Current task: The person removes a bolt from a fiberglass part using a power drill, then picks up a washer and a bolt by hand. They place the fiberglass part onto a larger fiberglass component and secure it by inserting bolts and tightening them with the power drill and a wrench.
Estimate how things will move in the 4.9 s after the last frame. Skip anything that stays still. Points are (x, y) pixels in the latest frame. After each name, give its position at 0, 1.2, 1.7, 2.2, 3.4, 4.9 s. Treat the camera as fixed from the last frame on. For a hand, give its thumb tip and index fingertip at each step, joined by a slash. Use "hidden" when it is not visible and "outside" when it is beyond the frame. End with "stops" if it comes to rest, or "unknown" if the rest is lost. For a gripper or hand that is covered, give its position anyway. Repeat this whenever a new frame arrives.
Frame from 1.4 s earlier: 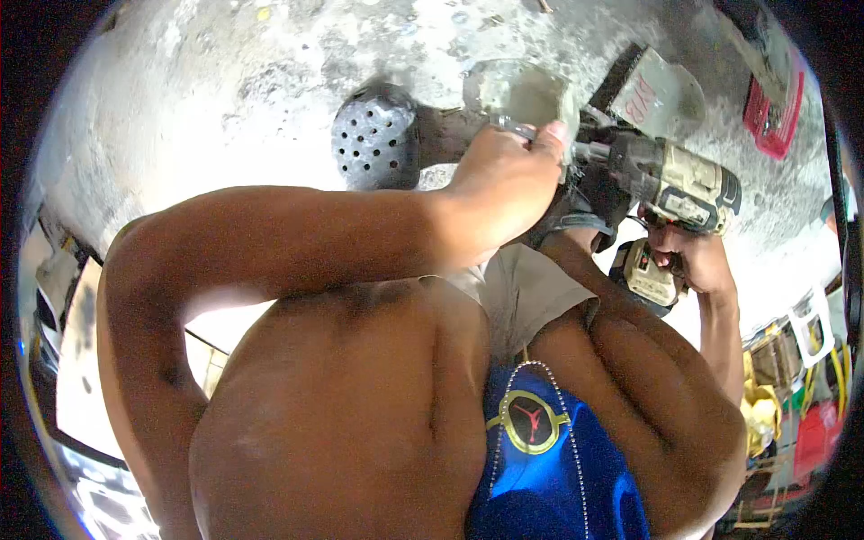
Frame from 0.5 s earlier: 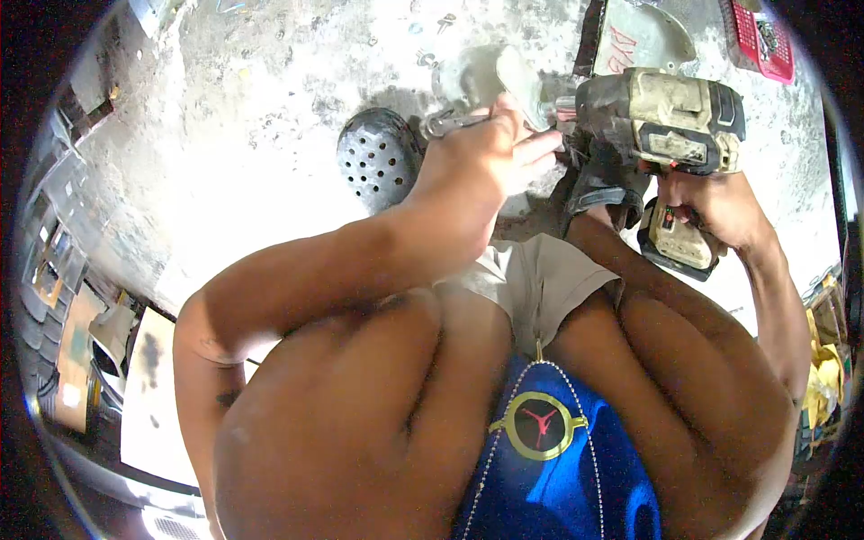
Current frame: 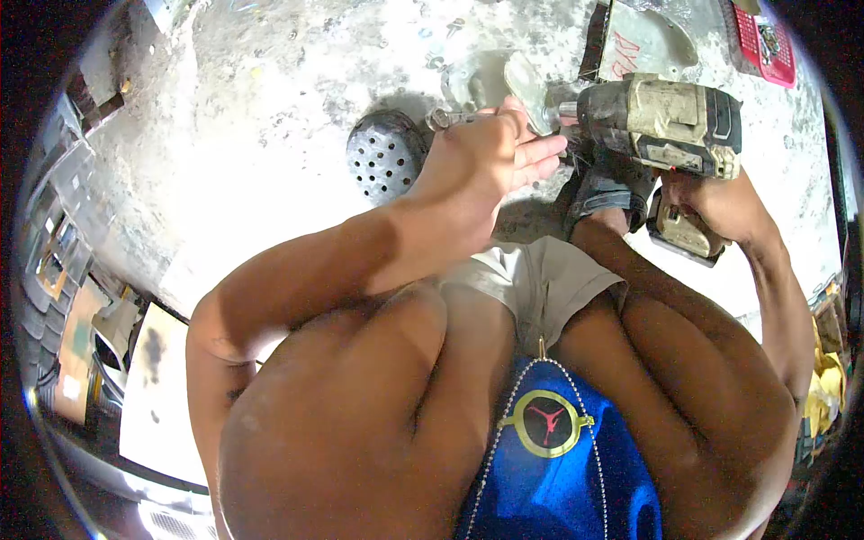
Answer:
beige and black cordless drill: (667, 135) (717, 57) (739, 146) stops
silver combination wrench: (456, 117) (417, 47) outside stops
gray fiberglass plate with red lettering: (506, 86) (543, 55) (543, 55) (549, 112) (500, 97) outside
left hand: (524, 102)/(536, 137) (482, 36)/(482, 55) (533, 8)/outside (535, 86)/(554, 64) (468, 55)/(453, 53) (441, 22)/(425, 4)
right hand: (671, 176)/(659, 149) (717, 110)/(692, 80) (741, 161)/(750, 126) (710, 78)/(703, 36) outside (540, 48)/(532, 41)

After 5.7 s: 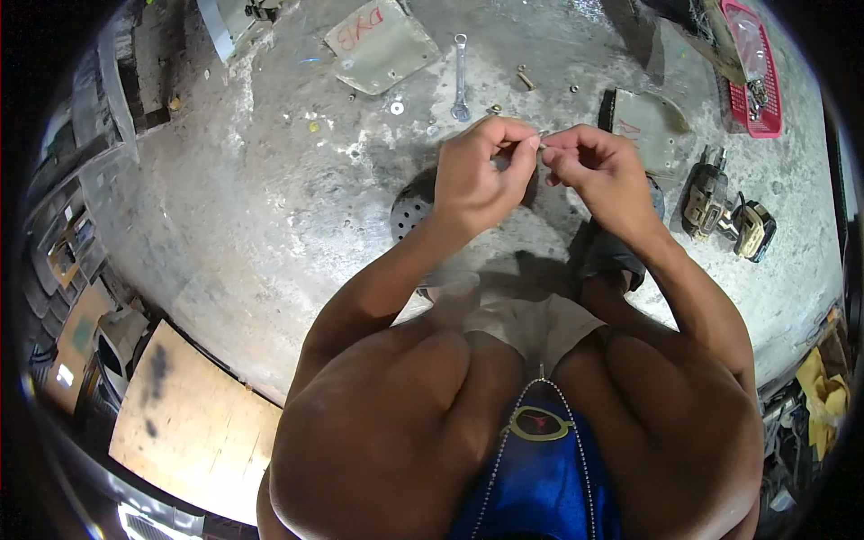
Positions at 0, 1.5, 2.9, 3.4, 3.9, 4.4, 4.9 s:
silver flanged nut: (544, 144) hidden (579, 159) (578, 154) (562, 154) (563, 156) (572, 168)
left hand: (535, 142)/(527, 130) (468, 143)/(464, 137) (535, 142)/(533, 126) (543, 136)/(548, 123) (551, 134)/(547, 132) (552, 143)/(549, 138) (561, 168)/(564, 161)
right hand: (547, 155)/(540, 151) (564, 159)/(563, 165) (586, 155)/(575, 154) (584, 147)/(576, 144) (570, 147)/(564, 147) (574, 154)/(567, 154) (577, 164)/(565, 155)

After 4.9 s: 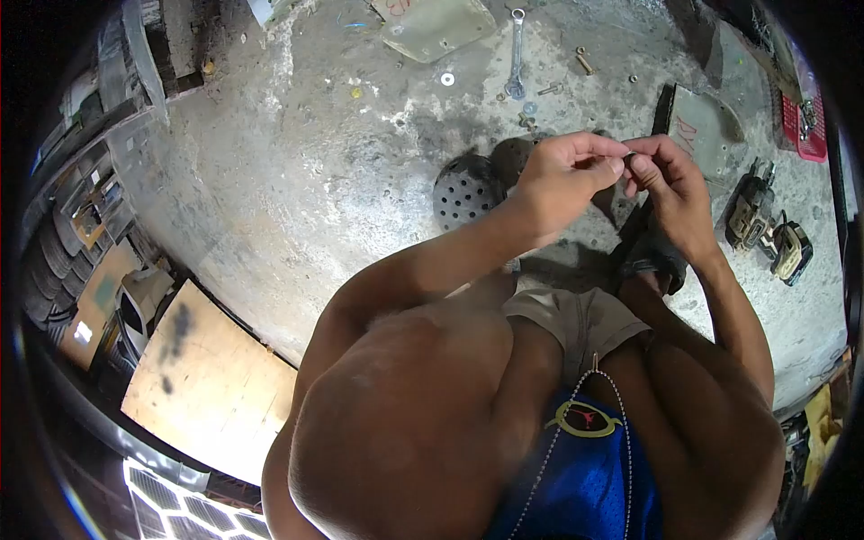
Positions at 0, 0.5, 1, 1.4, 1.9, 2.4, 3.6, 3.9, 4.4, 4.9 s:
silver flanged nut: (629, 161) (664, 154) (656, 205) (664, 209) (668, 222) (674, 223) (679, 212) (673, 211) (683, 193) (691, 192)
short steel bolt: hidden hidden (637, 178) (641, 187) (650, 203) (656, 207) (666, 207) (658, 206) (670, 189) (682, 187)
left hand: (619, 159)/(621, 152) (506, 96)/(502, 85) (617, 166)/(625, 149) (631, 191)/(637, 171) (636, 204)/(633, 197) (645, 195)/(639, 197) (627, 207)/(647, 199) (638, 214)/(647, 198) (624, 204)/(648, 203) (654, 190)/(675, 180)
right hand: (635, 158)/(623, 147) (674, 145)/(657, 143) (671, 207)/(657, 188) (678, 209)/(662, 195) (682, 217)/(665, 201) (697, 214)/(675, 206) (692, 204)/(667, 198) (696, 189)/(671, 193) (703, 187)/(685, 184) (712, 184)/(690, 176)

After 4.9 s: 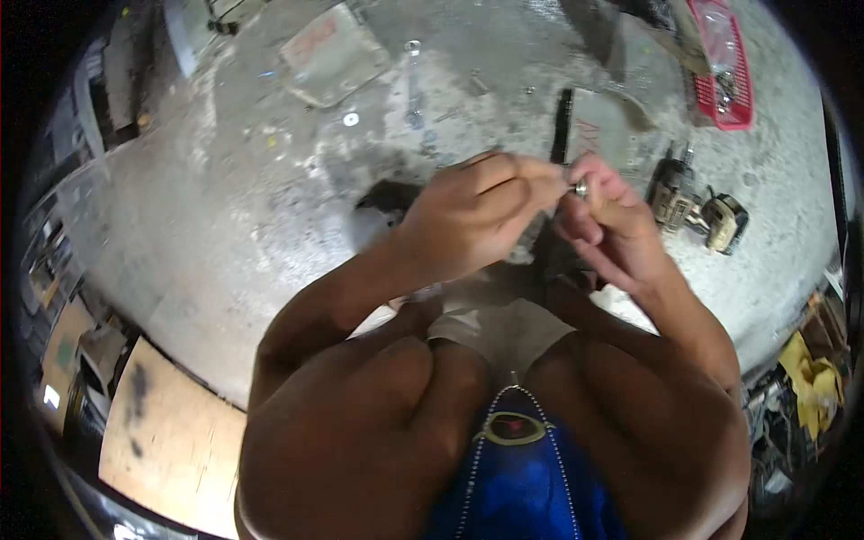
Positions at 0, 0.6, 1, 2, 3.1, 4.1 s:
small bolt with washer: hidden hidden hidden (396, 146) (396, 140) (416, 154)
left hand: (541, 195)/(558, 181) (456, 127)/(455, 105) (389, 103)/(394, 100) (382, 133)/(393, 136) (377, 128)/(390, 130) (404, 139)/(401, 146)
right hand: (603, 177)/(578, 174) (615, 51)/(619, 30) (507, 119)/(492, 110) (415, 158)/(416, 151) (413, 145)/(404, 126) (425, 161)/(426, 146)

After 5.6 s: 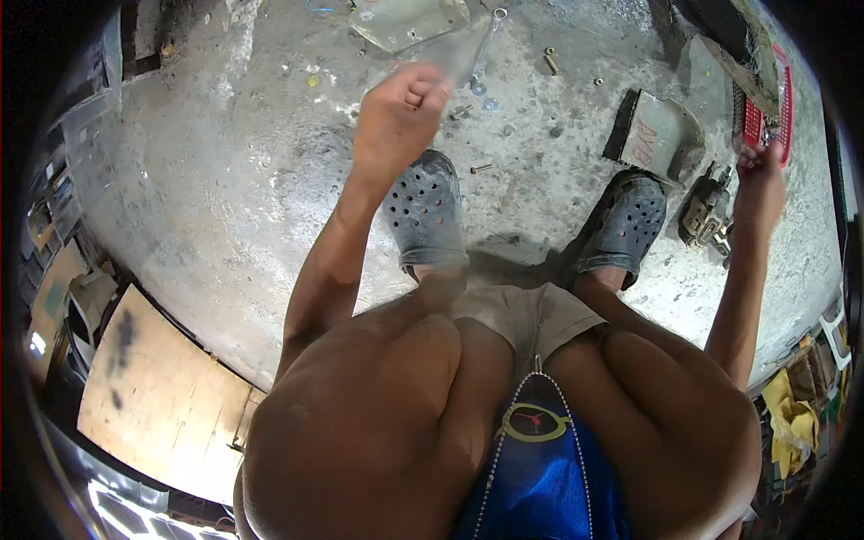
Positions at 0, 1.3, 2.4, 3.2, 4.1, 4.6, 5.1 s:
brass-colored bolt: (551, 61) hidden hidden hidden (645, 122) (635, 137) hidden
silver flanged nut: hidden hidden (534, 127) (602, 119) (672, 134) (659, 151) hidden
left hand: (444, 82)/(441, 73) (521, 115)/(516, 104) (524, 121)/(512, 114) (554, 56)/(550, 46) (652, 127)/(650, 107) (644, 140)/(678, 133) (556, 58)/(540, 30)
right hand: (776, 145)/(754, 139) (542, 119)/(544, 114) (540, 133)/(534, 126) (612, 124)/(601, 111) (674, 143)/(678, 129) (666, 158)/(658, 149) (785, 161)/(775, 146)

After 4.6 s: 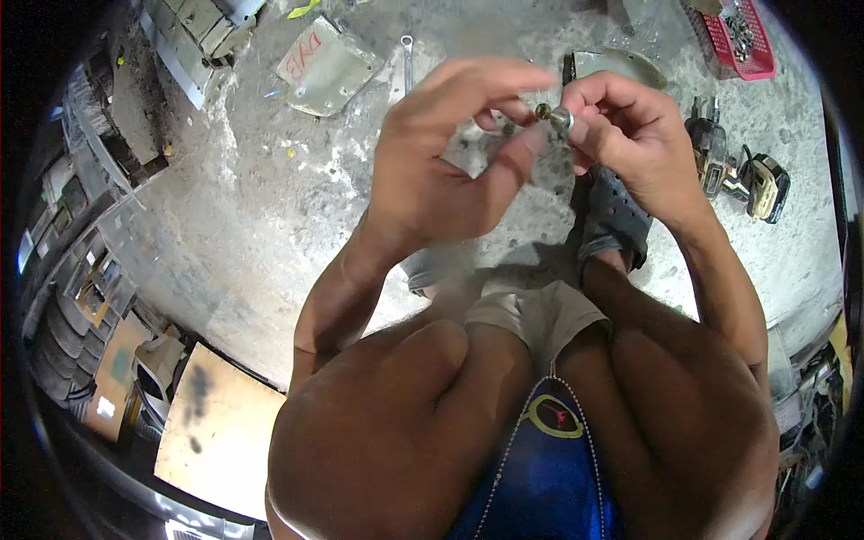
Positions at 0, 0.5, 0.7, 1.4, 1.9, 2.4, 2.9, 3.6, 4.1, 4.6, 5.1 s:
thin dark-headed bolt: hidden hidden hidden (399, 143) (393, 144) (412, 147) (418, 146) (422, 159) (441, 167) (437, 157) (442, 167)
silver flat washer: hidden hidden hidden hidden hidden (425, 142) (421, 143) (424, 159) (434, 158) (443, 156) hidden
left hand: (524, 121)/(548, 96) (410, 85)/(387, 66) (371, 103)/(374, 111) (403, 150)/(398, 136) (397, 150)/(385, 134) (415, 151)/(413, 141) (420, 153)/(421, 139) (424, 167)/(426, 157) (444, 180)/(445, 167) (442, 165)/(439, 152) (444, 179)/(428, 145)
right hand: (574, 125)/(562, 118) (759, 62)/(743, 50) (681, 58)/(679, 55) (491, 77)/(482, 68) (426, 128)/(422, 114) (428, 135)/(435, 137) (428, 137)/(428, 138) (432, 152)/(414, 142) (448, 168)/(448, 157) (460, 156)/(432, 143) (455, 166)/(453, 155)

